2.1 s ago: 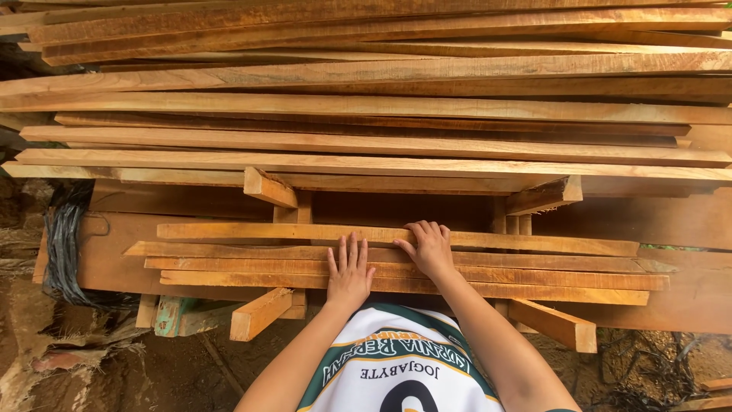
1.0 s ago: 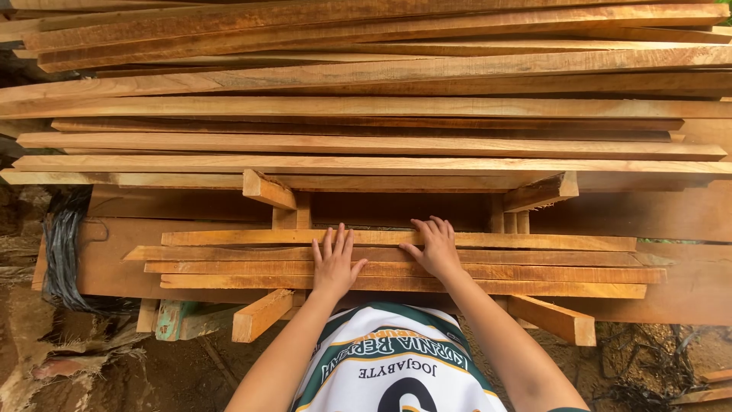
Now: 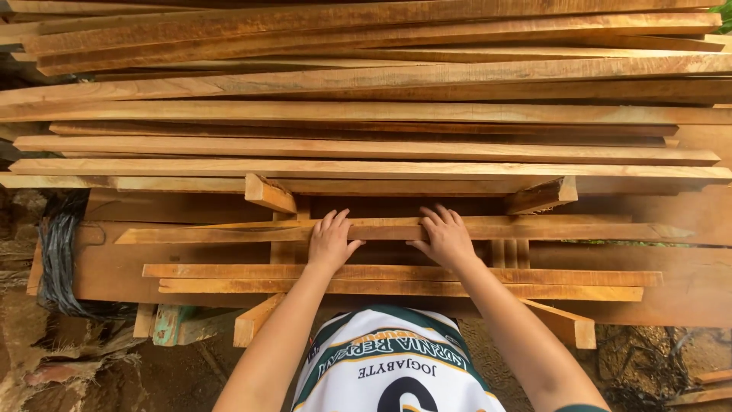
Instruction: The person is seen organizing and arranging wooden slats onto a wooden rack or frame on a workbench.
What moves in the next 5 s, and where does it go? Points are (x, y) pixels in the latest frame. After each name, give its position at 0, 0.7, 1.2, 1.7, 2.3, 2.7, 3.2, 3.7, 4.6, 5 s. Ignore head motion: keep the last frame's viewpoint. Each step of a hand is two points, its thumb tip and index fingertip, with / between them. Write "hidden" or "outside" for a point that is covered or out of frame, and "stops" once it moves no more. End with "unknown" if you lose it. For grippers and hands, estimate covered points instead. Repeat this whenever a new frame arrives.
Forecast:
short orange wooden slat: (398, 222) (398, 222) (398, 222) (398, 222) (398, 222) (398, 222) (394, 275) (388, 237) (406, 229) (401, 238)
brown slat with pointed end: (398, 231) (391, 246) (393, 240) (394, 251) (390, 241) (390, 241) (390, 241) (390, 241) (392, 257) (394, 260)
left hand: (358, 242)/(350, 224) (356, 260)/(349, 243) (350, 250)/(348, 233) (354, 260)/(352, 248) (360, 247)/(347, 232) (363, 260)/(350, 231) (359, 264)/(348, 248) (372, 238)/(367, 236) (386, 274)/(378, 249) (379, 264)/(378, 249)
right hand: (414, 243)/(422, 224) (412, 259)/(422, 243) (415, 251)/(421, 231) (415, 264)/(423, 245) (404, 240)/(415, 234) (398, 265)/(404, 244) (400, 264)/(407, 246) (407, 240)/(410, 223) (402, 234)/(404, 218) (399, 237)/(401, 223)

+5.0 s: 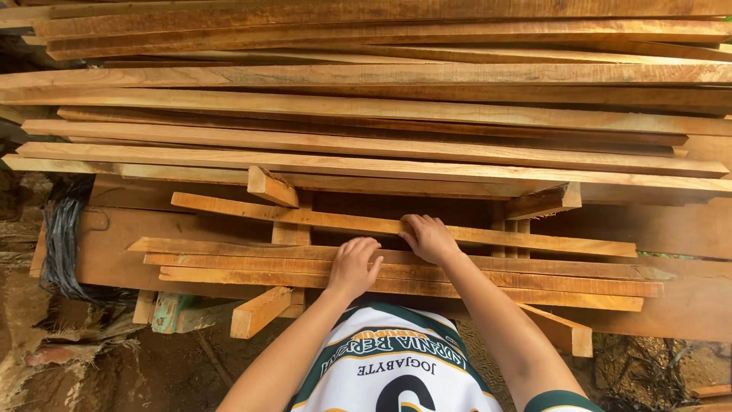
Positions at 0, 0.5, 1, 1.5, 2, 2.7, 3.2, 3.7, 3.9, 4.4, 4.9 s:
short orange wooden slat: (400, 228) (403, 244) (402, 241) (398, 243) (398, 242) (419, 244) (407, 242) (412, 241) (413, 240) (439, 241) (437, 241)
left hand: (380, 259)/(380, 245) (374, 266)/(357, 232) (377, 264)/(357, 231) (380, 278)/(357, 233) (367, 293)/(357, 232) (367, 294)/(359, 234) (361, 294)/(357, 238) (361, 277)/(378, 258) stops
right hand: (402, 233)/(405, 220) (395, 247)/(407, 238) (390, 246)/(409, 238) (384, 271)/(396, 229) (382, 246)/(404, 237) (400, 258)/(421, 239) (387, 261)/(408, 236) (393, 259)/(413, 235) (395, 248)/(417, 235) (417, 257)/(440, 237) (409, 253)/(432, 236)

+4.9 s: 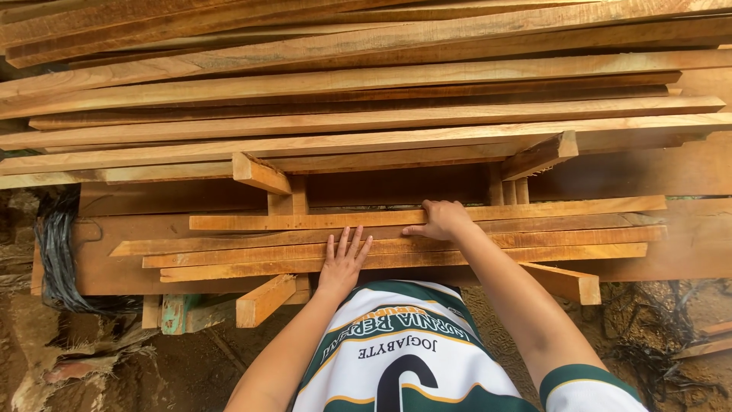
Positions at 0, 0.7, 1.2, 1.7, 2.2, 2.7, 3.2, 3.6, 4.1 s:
left hand: (354, 260)/(371, 239) (360, 260)/(381, 245) (362, 258)/(382, 242) (391, 258)/(410, 242) (382, 258)/(400, 241) (382, 257)/(399, 239) (381, 257)/(398, 239) stops
right hand: (403, 231)/(426, 212) (400, 228)/(423, 213) (400, 227)/(421, 210) (403, 233)/(420, 210) (404, 235)/(422, 210) (400, 233)/(417, 211) (397, 237)/(416, 210) (406, 251)/(419, 219) (396, 246)/(411, 215)

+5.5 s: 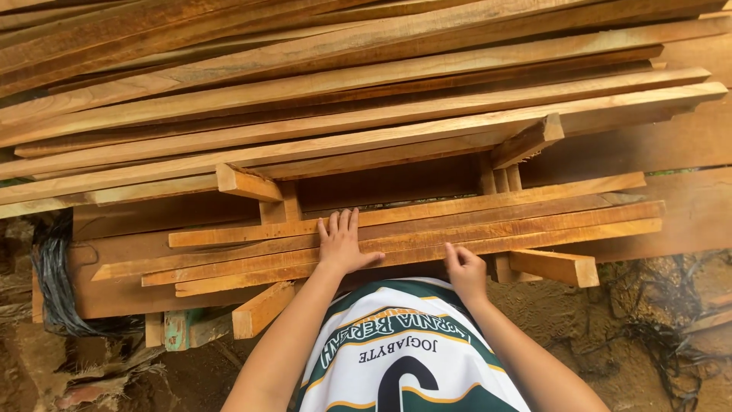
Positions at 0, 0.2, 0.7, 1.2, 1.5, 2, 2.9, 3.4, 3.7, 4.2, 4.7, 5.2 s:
long pale wooden slat: (352, 142) (352, 142) (352, 142) (352, 142) (352, 142) (352, 142) (352, 142) (358, 139) (361, 114) (384, 231) (386, 249) (388, 252)
left hand: (383, 255)/(354, 211) (385, 253)/(361, 208) (372, 272)/(369, 212) (379, 275)/(369, 211) (379, 275)/(369, 211) (373, 271)/(369, 211) (373, 230)/(360, 209) (322, 158)/(310, 138) (316, 139)/(307, 111) (354, 251)/(347, 227) (361, 264)/(354, 245) (359, 269)/(355, 248)
right hand: (447, 248)/(445, 265) (461, 240)/(463, 259) (459, 231)/(455, 240) (458, 233)/(453, 242) (458, 230)/(453, 242) (442, 248)/(446, 269) (387, 220)/(405, 203) (397, 146)/(404, 125) (416, 127)/(421, 95) (444, 237)/(443, 212) (436, 255)/(436, 235) (432, 258)/(438, 238)

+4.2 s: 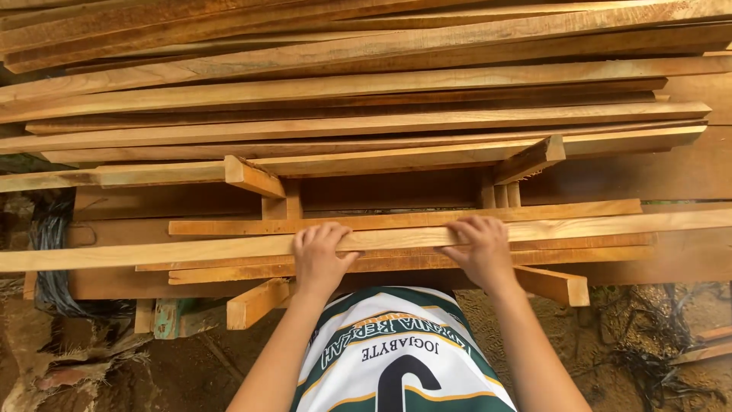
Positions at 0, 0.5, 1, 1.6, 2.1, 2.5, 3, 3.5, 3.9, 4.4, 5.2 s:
long pale wooden slat: (387, 239) (386, 256) (388, 259) (388, 257) (387, 259) (392, 260) (390, 262) stops
long yellowish slat with knot: (347, 161) (347, 161) (347, 161) (347, 161) (347, 161) (347, 161) (347, 161) (347, 161) (347, 161) (347, 161) (367, 145)
left hand: (356, 256)/(350, 232) (360, 270)/(355, 250) (358, 274)/(355, 253) (357, 272)/(355, 252) (354, 274)/(355, 253) (361, 277)/(357, 254) (376, 275)/(378, 256) (375, 275)/(378, 255) (373, 277)/(379, 257) (381, 277)/(376, 260) (312, 164)/(312, 139)
right hand: (445, 249)/(446, 225) (435, 266)/(436, 246) (431, 268)/(438, 249) (429, 266)/(433, 245) (426, 269)/(428, 248) (401, 250)/(412, 220) (382, 234)/(399, 218) (381, 234)/(399, 218) (381, 235)/(400, 219) (380, 236)/(399, 221) (414, 158)/(418, 129)

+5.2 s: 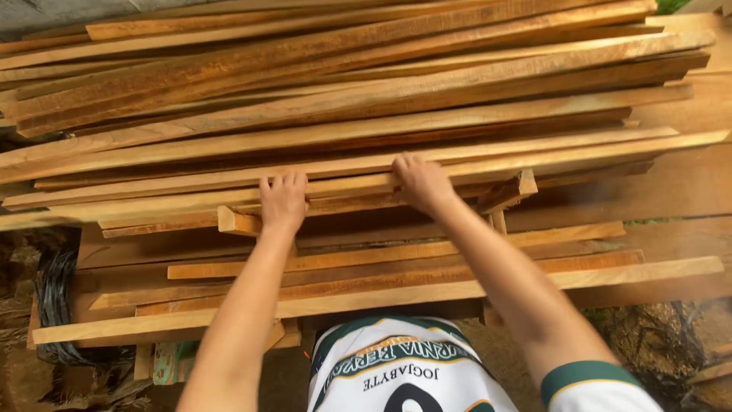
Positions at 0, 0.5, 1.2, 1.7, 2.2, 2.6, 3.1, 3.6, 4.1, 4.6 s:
long yellowish slat with knot: (355, 187) (366, 246) (369, 288) (368, 292) (368, 293) (370, 291) (368, 293) (369, 290) (376, 294) (376, 295)
left hand: (303, 205)/(301, 182) (314, 263)/(318, 239) (341, 295)/(340, 276) (347, 306)/(337, 283) (346, 308)/(326, 295) (349, 309)/(330, 285) (375, 284)/(348, 258) (377, 274)/(352, 257) (371, 266)/(352, 256) (371, 270)/(351, 258)
right hand: (402, 194)/(403, 166) (420, 249)/(440, 234) (406, 292)/(415, 272) (406, 290)/(414, 275) (408, 298)/(416, 278) (404, 300)/(409, 278) (395, 299)/(406, 278) (403, 295)/(413, 274) (410, 297)/(417, 282) (399, 297)/(403, 282)

